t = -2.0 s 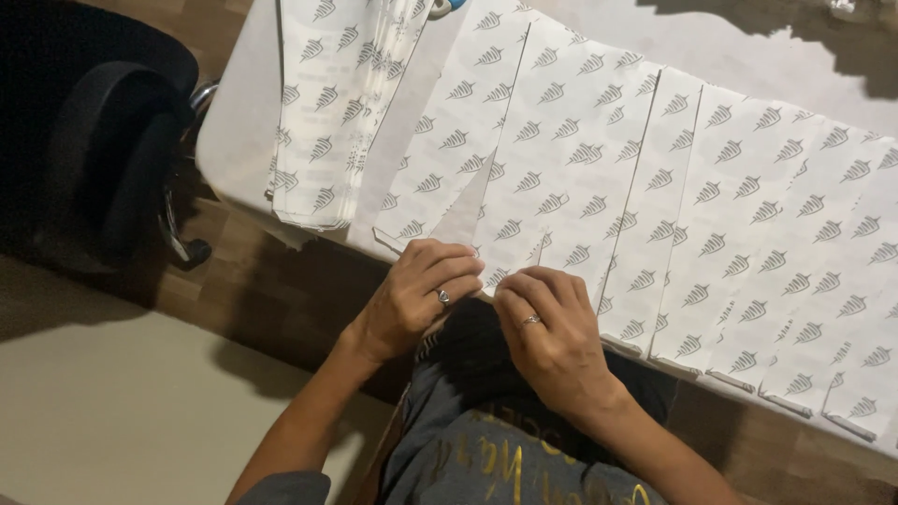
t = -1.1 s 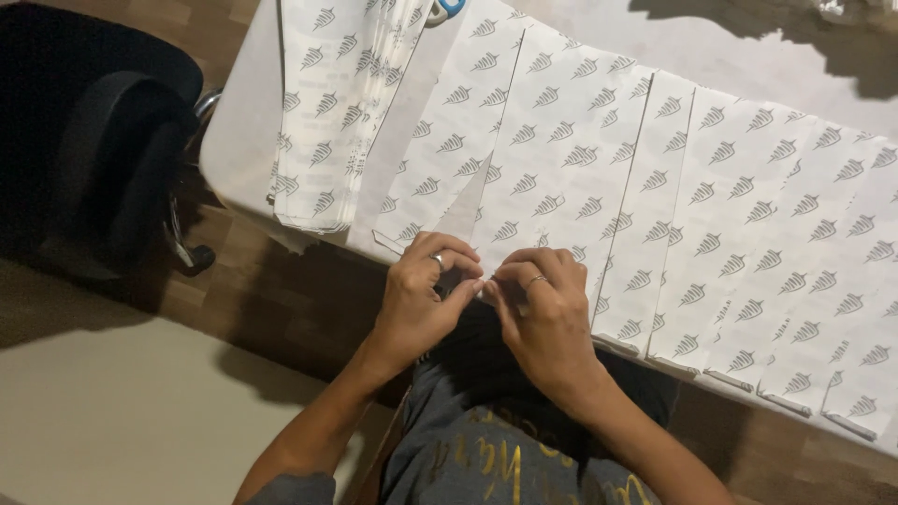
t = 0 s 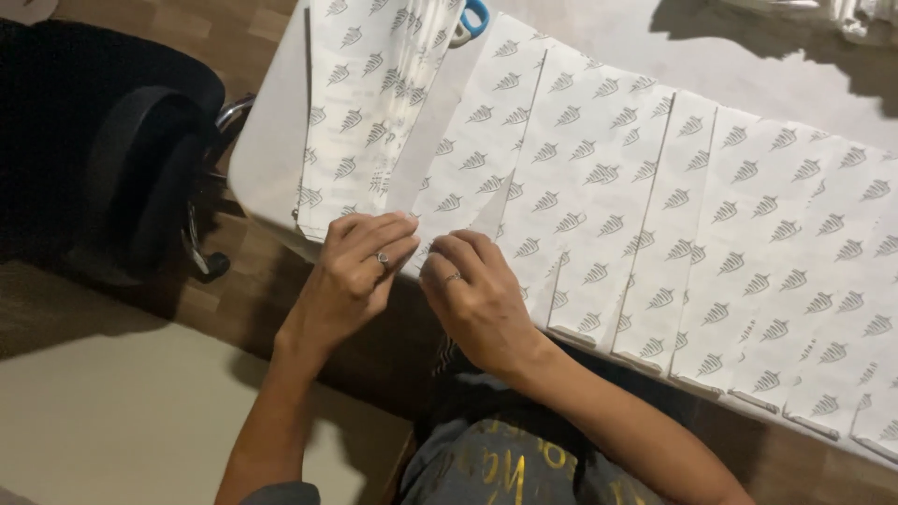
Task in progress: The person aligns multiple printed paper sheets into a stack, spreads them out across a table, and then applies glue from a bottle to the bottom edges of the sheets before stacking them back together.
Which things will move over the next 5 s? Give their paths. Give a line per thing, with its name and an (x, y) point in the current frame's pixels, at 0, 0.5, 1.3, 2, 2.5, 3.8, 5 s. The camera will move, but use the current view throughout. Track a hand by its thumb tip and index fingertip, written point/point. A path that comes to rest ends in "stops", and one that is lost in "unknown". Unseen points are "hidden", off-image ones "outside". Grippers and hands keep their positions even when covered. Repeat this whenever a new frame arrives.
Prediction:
leaf-printed white paper sheet: (476, 147) (472, 148) (470, 150) (476, 152) (477, 152) (480, 157) (598, 152)
left hand: (406, 251)/(422, 242) (412, 264)/(418, 243) (431, 282)/(430, 243) (428, 272)/(431, 257) (432, 279)/(435, 260) (432, 268)/(427, 269) (592, 255)/(598, 260)
right hand: (424, 270)/(426, 263) (428, 270)/(424, 268) (453, 268)/(443, 259) (442, 278)/(441, 269) (442, 283)/(443, 273) (448, 274)/(453, 283) outside

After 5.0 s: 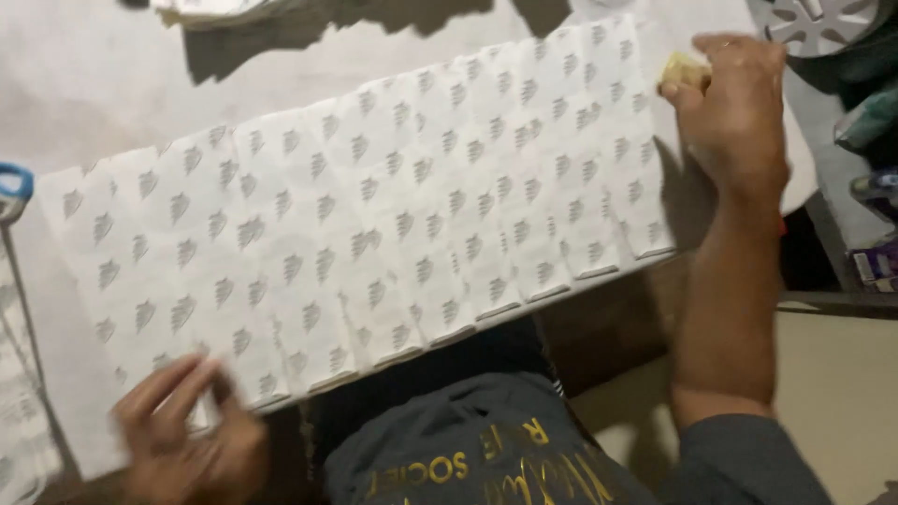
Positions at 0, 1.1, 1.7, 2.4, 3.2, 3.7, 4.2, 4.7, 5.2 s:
white glue bottle with red cap: hidden (691, 168) (702, 177) (700, 239) (706, 245) (743, 255) (731, 245) (758, 253) (657, 253)
yellowish glue bottle with blue cap: (685, 76) (681, 49) (646, 38) stops
left hand: (218, 354)/(213, 360) (592, 233)/(588, 240) (599, 236)/(594, 247) (596, 271)/(591, 252) (600, 274)/(593, 251) (603, 250)/(592, 250) (586, 234)/(591, 250) (565, 253)/(589, 238) (539, 284)/(527, 265)
right hand: (664, 93)/(683, 55) (662, 51)/(692, 13) (682, 201)/(703, 177) (677, 258)/(712, 251) (678, 262)/(730, 249) (720, 268)/(776, 261) (706, 260)/(749, 256) (735, 264)/(774, 262) (646, 272)/(684, 261)

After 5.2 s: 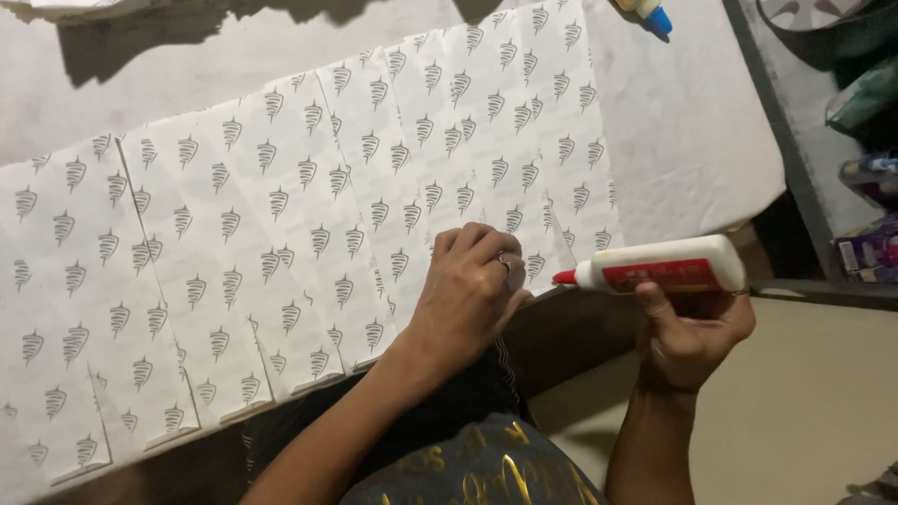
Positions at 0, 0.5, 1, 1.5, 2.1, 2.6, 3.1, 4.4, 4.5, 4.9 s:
white glue bottle with red cap: (659, 268) (646, 272) (610, 274) (617, 278) (550, 294) (614, 292) (556, 291) (525, 296) (555, 291) (491, 305)
left hand: (526, 293)/(513, 276) (533, 299)/(511, 279) (513, 266)/(517, 272) (459, 288)/(451, 303) (466, 336)/(454, 302) (474, 314)/(456, 300) (450, 303)/(454, 302) (421, 347)/(404, 321) (418, 339)/(404, 321) (397, 326)/(404, 321)
right hand: (643, 281)/(683, 265) (621, 287)/(677, 266) (598, 290)/(636, 271) (610, 294)/(653, 272) (531, 318)/(578, 280) (586, 308)/(644, 279) (527, 318)/(578, 281) (520, 325)/(547, 285) (535, 325)/(585, 278) (464, 340)/(502, 294)

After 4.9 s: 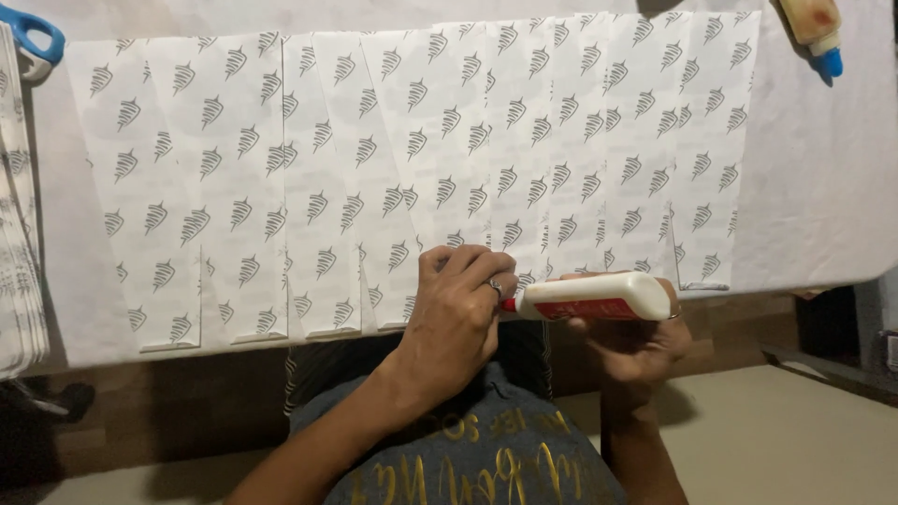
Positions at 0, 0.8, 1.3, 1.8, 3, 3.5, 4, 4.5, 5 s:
white glue bottle with red cap: (592, 297) (585, 299) (563, 301) (544, 304) (470, 301) (524, 307) (491, 305) (440, 301) (369, 303)
left hand: (505, 292)/(511, 289) (458, 326)/(452, 302) (467, 331)/(457, 294) (457, 300)/(456, 296) (388, 344)/(377, 318) (396, 323)/(375, 317) (369, 302)/(369, 319) (311, 324)/(304, 327) (313, 354)/(308, 328)
right hand: (554, 324)/(607, 289) (563, 327)/(615, 285) (554, 334)/(570, 289) (517, 333)/(561, 288) (458, 324)/(489, 291) (509, 311)/(538, 291) (474, 321)/(498, 297) (419, 326)/(463, 299) (376, 326)/(396, 287)

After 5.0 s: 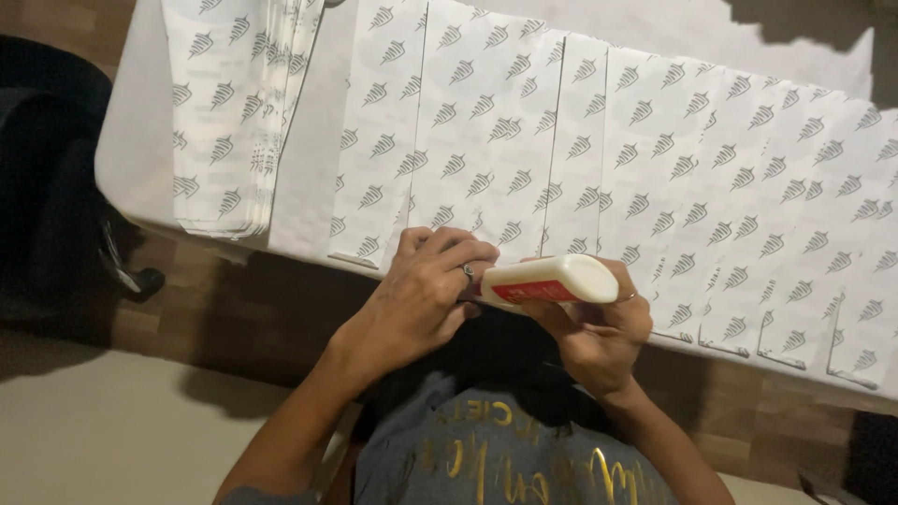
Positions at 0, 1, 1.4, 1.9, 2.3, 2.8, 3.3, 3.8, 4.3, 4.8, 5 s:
white glue bottle with red cap: (544, 281) (608, 298) (536, 274) (442, 255) (502, 265) (443, 259) (464, 251) (289, 239) (346, 244) (277, 240) (325, 249)
left hand: (474, 310)/(485, 285) (468, 266)/(477, 284) (424, 263)/(422, 263) (411, 286)/(417, 268) (424, 282)/(423, 259) (408, 263)/(420, 265) (353, 242)/(358, 238) (332, 272)/(347, 240) (341, 263)/(343, 237) (333, 256)/(343, 246) (328, 252)/(345, 242)
right hand: (542, 303)/(577, 275) (581, 311)/(630, 294) (537, 298)/(578, 271) (481, 281)/(507, 245) (518, 292)/(546, 259) (479, 286)/(508, 250) (485, 273)/(517, 240) (387, 259)/(408, 217) (432, 261)/(448, 223) (383, 256)/(400, 217) (414, 261)/(434, 223)

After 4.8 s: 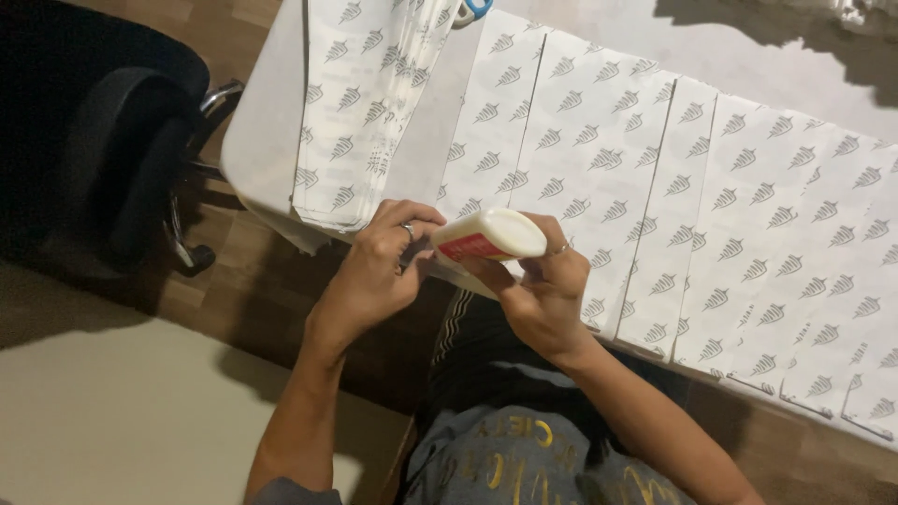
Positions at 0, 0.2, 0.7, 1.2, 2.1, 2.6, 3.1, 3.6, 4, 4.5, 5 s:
white glue bottle with red cap: (487, 236) (523, 249) (626, 251) outside outside stops
leaf-printed white paper sheet: hidden hidden hidden (877, 248) outside outside outside outside outside outside outside
left hand: (432, 256)/(444, 248) (429, 252)/(447, 244) (408, 263)/(447, 248) (509, 296)/(523, 272) outside outside outside outside outside/(893, 407) outside outside
right hand: (486, 262)/(512, 227) (516, 270)/(544, 237) (492, 271)/(524, 225) outside outside outside outside outside outside outside outside

